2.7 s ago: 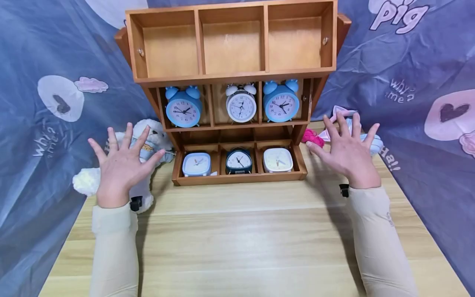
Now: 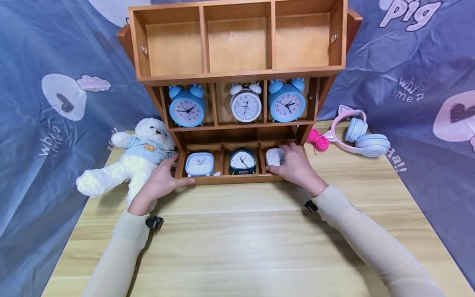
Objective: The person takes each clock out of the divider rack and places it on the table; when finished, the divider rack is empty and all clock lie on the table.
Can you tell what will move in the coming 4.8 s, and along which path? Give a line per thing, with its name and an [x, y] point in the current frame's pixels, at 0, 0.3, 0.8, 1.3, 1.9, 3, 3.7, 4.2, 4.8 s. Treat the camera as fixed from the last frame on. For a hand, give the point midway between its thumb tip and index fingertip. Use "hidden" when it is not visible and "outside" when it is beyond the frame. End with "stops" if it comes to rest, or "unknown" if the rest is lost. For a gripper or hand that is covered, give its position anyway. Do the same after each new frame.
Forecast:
white square alarm clock: [278, 159] [278, 158] [277, 158] [278, 155] [279, 155] [295, 153] [313, 154] [322, 155] [326, 159]
right hand: [280, 156] [278, 156] [279, 157] [281, 153] [282, 153] [299, 151] [318, 150] [328, 151] [332, 155]

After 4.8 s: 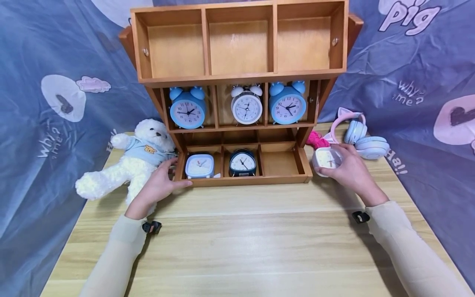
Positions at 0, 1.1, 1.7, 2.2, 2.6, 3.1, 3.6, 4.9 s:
right hand: [332, 157] [330, 163] [331, 160] [334, 155] [333, 153] [329, 155] [323, 156] [305, 161]

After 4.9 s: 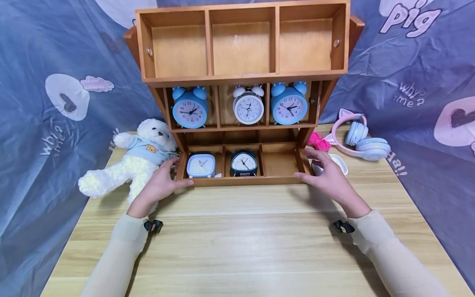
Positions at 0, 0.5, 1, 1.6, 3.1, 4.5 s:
right hand: [306, 162] [295, 163] [284, 165] [273, 165] [245, 160] [240, 161]

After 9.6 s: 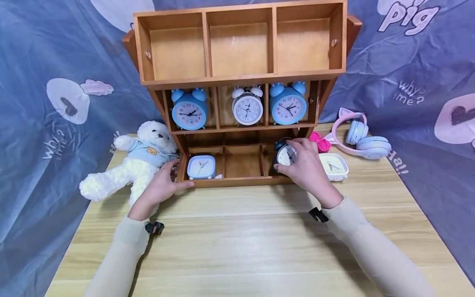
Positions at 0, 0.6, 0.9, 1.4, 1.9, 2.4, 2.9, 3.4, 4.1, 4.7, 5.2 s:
dark green alarm clock: [286, 157] [302, 157] [310, 158] [325, 162] [341, 163] [358, 167] [368, 169] [372, 170] [364, 168] [361, 165] [360, 167]
right hand: [288, 154] [303, 155] [310, 155] [329, 157] [345, 159] [361, 160] [373, 162] [377, 163] [369, 163] [366, 160] [365, 163]

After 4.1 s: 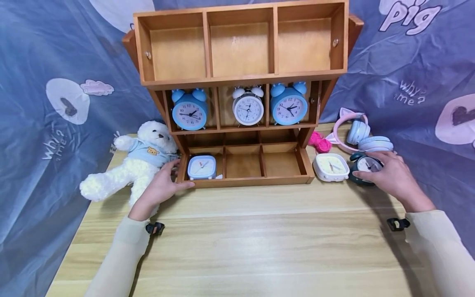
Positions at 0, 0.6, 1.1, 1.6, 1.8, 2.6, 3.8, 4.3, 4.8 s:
right hand: [370, 163] [367, 161] [366, 163] [365, 165] [365, 166] [368, 160] [345, 162] [322, 166] [303, 167]

